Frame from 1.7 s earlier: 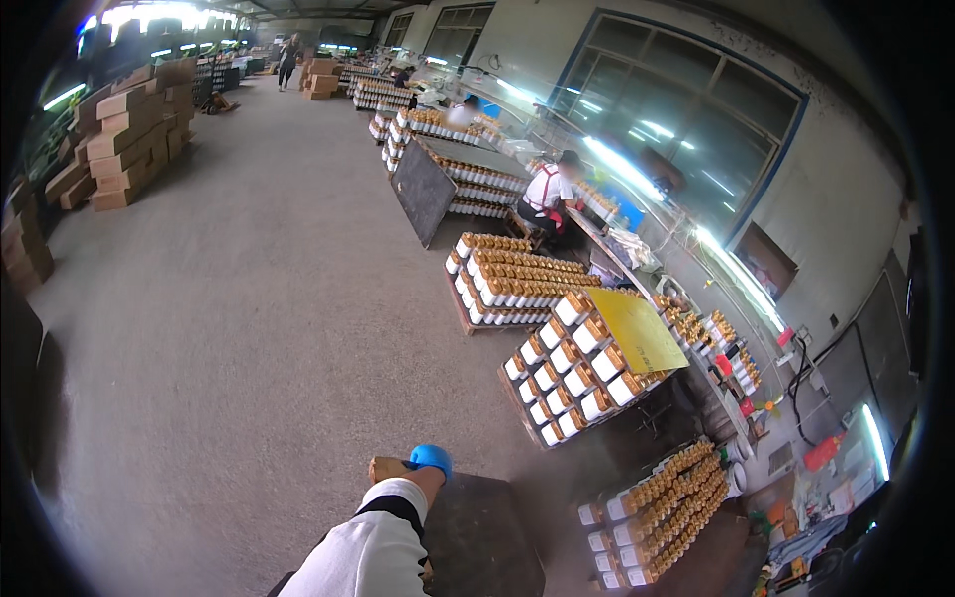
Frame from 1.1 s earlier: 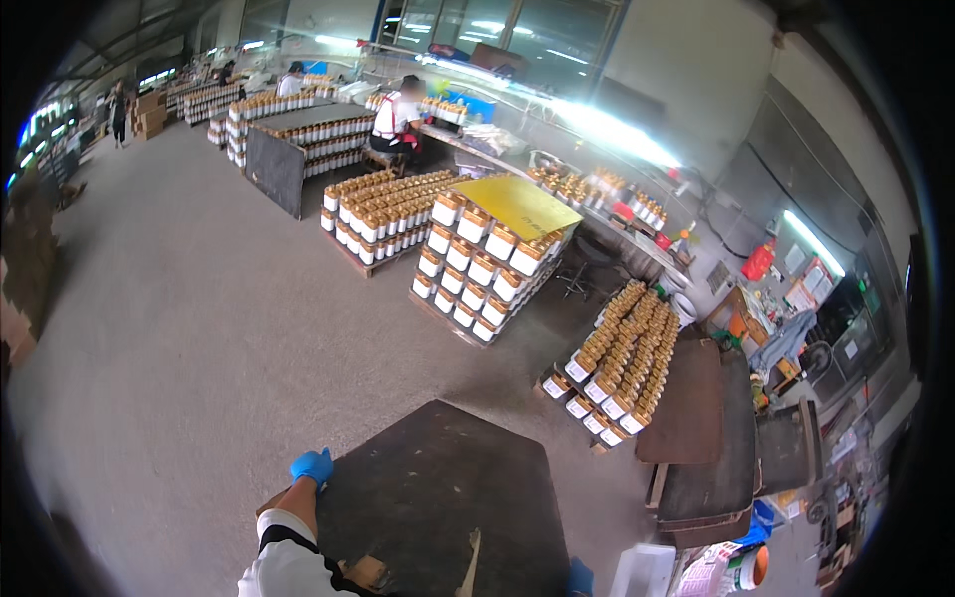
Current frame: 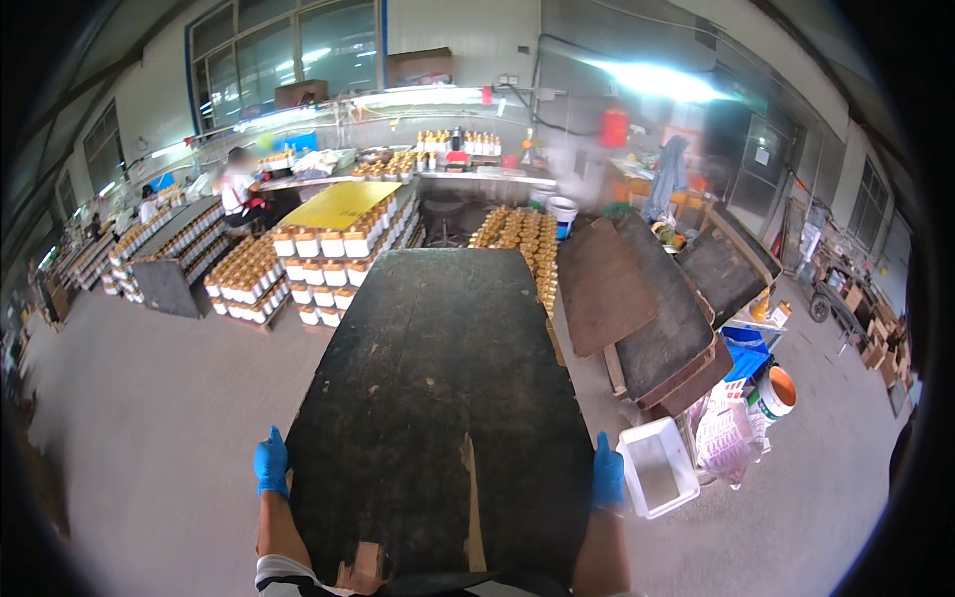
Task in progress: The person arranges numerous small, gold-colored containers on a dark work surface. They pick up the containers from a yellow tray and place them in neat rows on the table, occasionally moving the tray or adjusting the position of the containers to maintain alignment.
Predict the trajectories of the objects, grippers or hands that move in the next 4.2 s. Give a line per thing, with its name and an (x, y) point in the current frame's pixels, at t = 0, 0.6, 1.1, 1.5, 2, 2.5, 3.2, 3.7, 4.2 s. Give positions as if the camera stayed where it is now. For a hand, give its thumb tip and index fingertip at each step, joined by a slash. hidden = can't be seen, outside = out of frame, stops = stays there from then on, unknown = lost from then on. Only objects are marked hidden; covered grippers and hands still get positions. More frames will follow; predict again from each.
large worn dark plywood board: (445, 410) (494, 299) (511, 255) (515, 246) (511, 259) (507, 271) stops
left hand: (274, 427)/(277, 448) (366, 279)/(361, 303) (416, 231)/(408, 249) (422, 239)/(420, 234) (436, 261)/(431, 274) (438, 281)/(433, 292) (395, 324)/(389, 336) (418, 411)/(418, 426) (367, 410)/(370, 421)
right hand: (597, 439)/(597, 450) (605, 319)/(598, 341) (596, 271)/(594, 284) (588, 249)/(585, 265) (573, 280)/(573, 295) (567, 301)/(570, 317) (563, 335)/(567, 345) (569, 341)/(573, 353) (519, 332)/(523, 342)

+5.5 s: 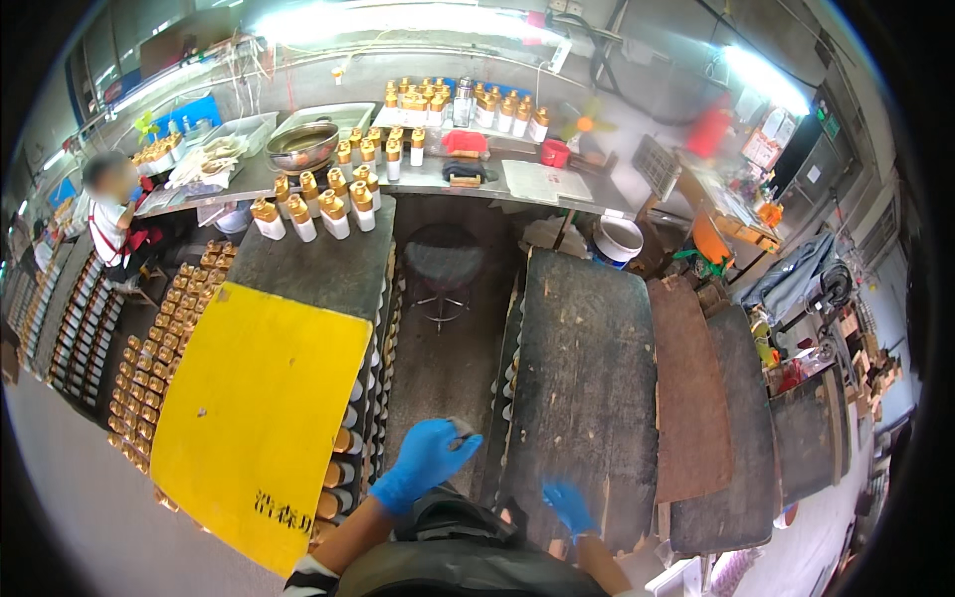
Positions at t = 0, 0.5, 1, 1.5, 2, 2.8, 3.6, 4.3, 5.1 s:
large worn dark plywood board: (582, 396) (582, 396) (582, 396) (576, 370) (569, 364) (570, 364) (587, 360) stops
round dark padded stool: (443, 258) (443, 258) (443, 258) (443, 258) (443, 258) (443, 258) (432, 275) (436, 281) (462, 267)
left hand: (478, 442)/(471, 438) (517, 328)/(512, 334) (499, 351)/(495, 357) (502, 328)/(497, 341) (504, 329)/(497, 342) (502, 332)/(495, 343) (453, 323)/(454, 329) (399, 277)/(392, 288) (436, 259)/(423, 261)
right hand: (547, 490)/(544, 493) (546, 483)/(541, 485) (577, 485)/(576, 493) (639, 461)/(656, 470) (643, 458)/(644, 471) (643, 458)/(659, 463) (516, 395)/(515, 404) (515, 317)/(515, 327) (506, 253)/(501, 255)

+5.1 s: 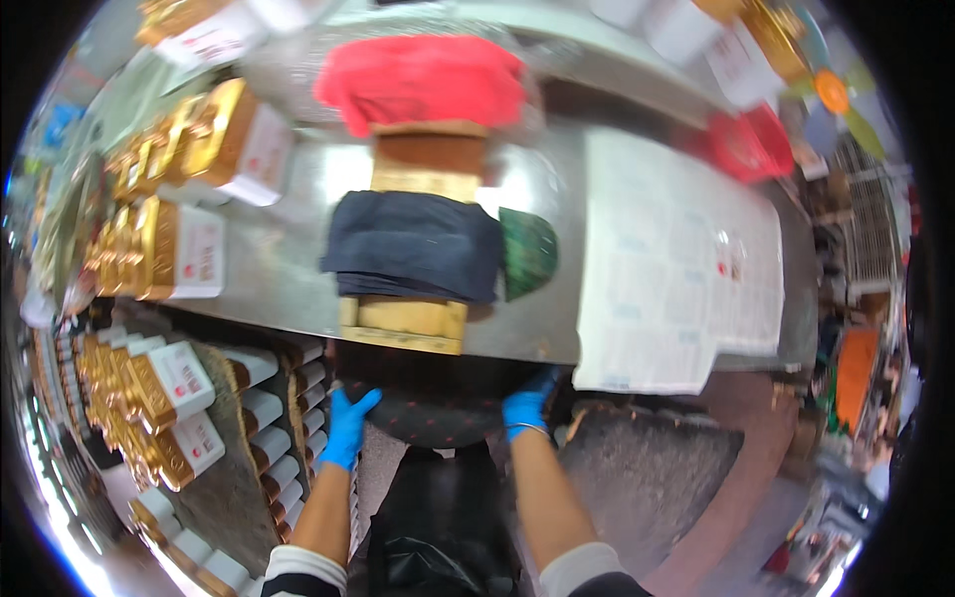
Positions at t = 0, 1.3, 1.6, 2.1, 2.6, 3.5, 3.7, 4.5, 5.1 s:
white bottle with gold top: (182, 448) (182, 448) (167, 421) (184, 458) (181, 477) (179, 477) (179, 477) (176, 477) (189, 467)
white bottle with gold top: (167, 384) (167, 384) (167, 384) (158, 391) (165, 391) (134, 418) (134, 418) (137, 393) (143, 402)
left hand: (379, 394)/(362, 372) (149, 465)/(147, 460) (173, 426)/(165, 418) (192, 468)/(194, 470) (189, 490)/(185, 476) (190, 466)/(172, 448) (194, 471)/(179, 451) (192, 501)/(179, 479) (207, 493)/(200, 477)
right hand: (545, 353)/(538, 337) (231, 469)/(215, 433) (131, 395)/(115, 365) (143, 383)/(135, 375) (151, 362)/(150, 360) (155, 369)/(148, 372) (151, 374)/(145, 377) (132, 373)/(124, 359) (128, 367)/(116, 360)

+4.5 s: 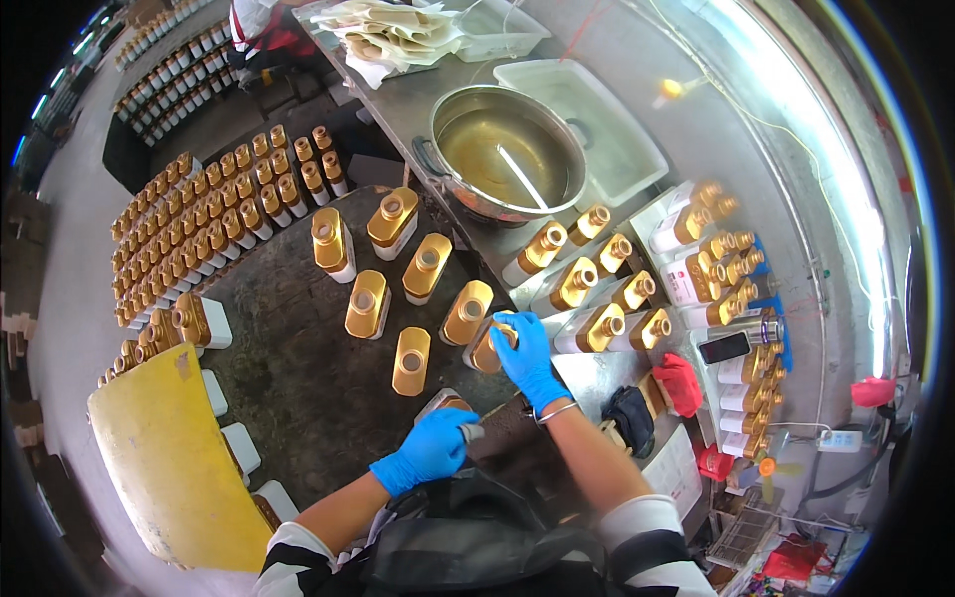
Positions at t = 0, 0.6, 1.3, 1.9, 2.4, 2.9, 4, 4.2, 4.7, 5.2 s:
white bottle with gold top: (448, 413) (447, 410) (450, 412) (497, 459) (597, 562) outside outside outside stops
white bottle with gold top: (489, 346) (480, 352) (497, 346) (651, 523) outside outside outside outside outside outside
left hand: (468, 443)/(476, 425) (471, 442)/(479, 431) (445, 442)/(437, 431) (495, 482)/(498, 466) (588, 572)/(596, 556) outside outside outside stops
right hand: (496, 331)/(498, 316) (484, 316)/(487, 304) (503, 352)/(504, 338) (642, 546)/(666, 529) outside outside outside outside outside outside

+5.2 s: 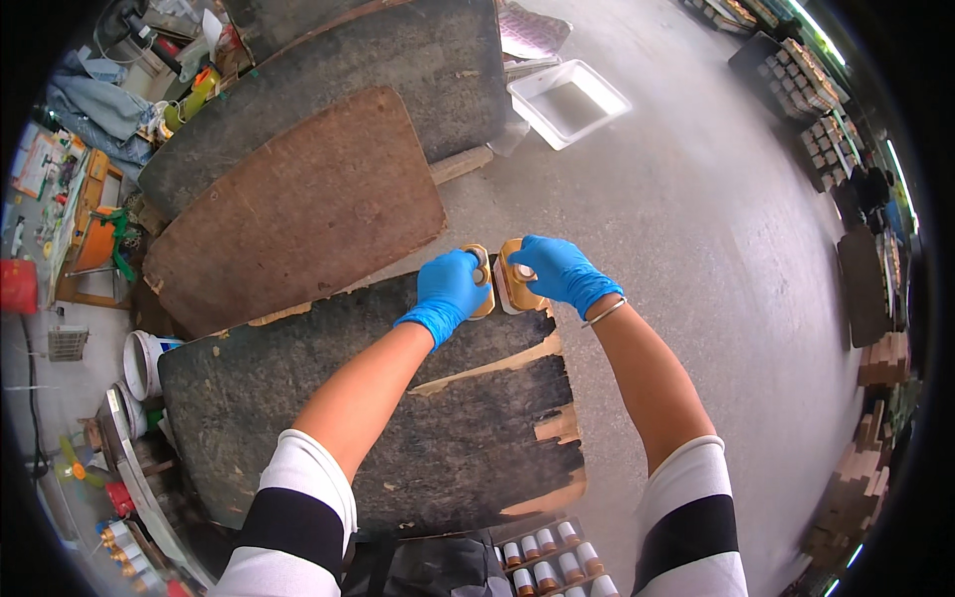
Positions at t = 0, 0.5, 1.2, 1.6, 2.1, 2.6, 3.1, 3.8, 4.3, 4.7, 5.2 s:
white bottle with gold top: outside outside outside outside outside outside outside outside outside (207, 577) (234, 496)
white bottle with gold top: outside outside outside outside outside outside outside outside outside (245, 541) (382, 463)
left hand: (484, 278)/(477, 259) (486, 277)/(474, 260) (375, 463)/(364, 449) (308, 595)/(304, 586) outside outside outside outside outside (218, 587)/(210, 582) (246, 504)/(237, 491)
right hand: (531, 272)/(519, 258) (532, 269)/(517, 257) (553, 356)/(559, 313) (453, 507)/(462, 504) (248, 548)/(253, 544) (230, 595)/(229, 589) outside outside outside (249, 561)/(245, 550) (388, 474)/(386, 451)

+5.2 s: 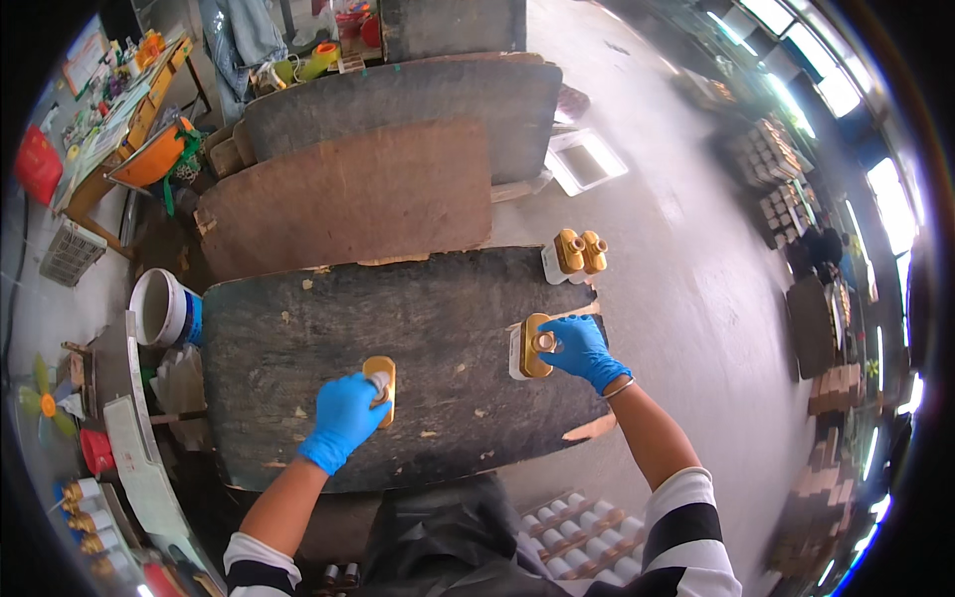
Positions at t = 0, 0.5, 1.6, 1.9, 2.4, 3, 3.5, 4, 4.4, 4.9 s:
white bottle with gold top: (379, 391) (500, 278) (523, 251) (511, 255) hidden hidden hidden hidden hidden hidden
white bottle with gold top: (533, 346) (545, 264) (546, 254) (540, 254) hidden hidden hidden hidden hidden hidden
left hand: (389, 401)/(379, 388) (505, 281)/(498, 273) (518, 269)/(509, 244) (447, 421)/(435, 404) (348, 581)/(348, 581) outside outside outside outside outside
right hand: (543, 349)/(544, 331) (554, 266)/(554, 258) (553, 258)/(549, 236) (561, 293)/(558, 268) (453, 454)/(443, 443) (275, 564)/(270, 557) (243, 570)/(238, 566) outside outside outside

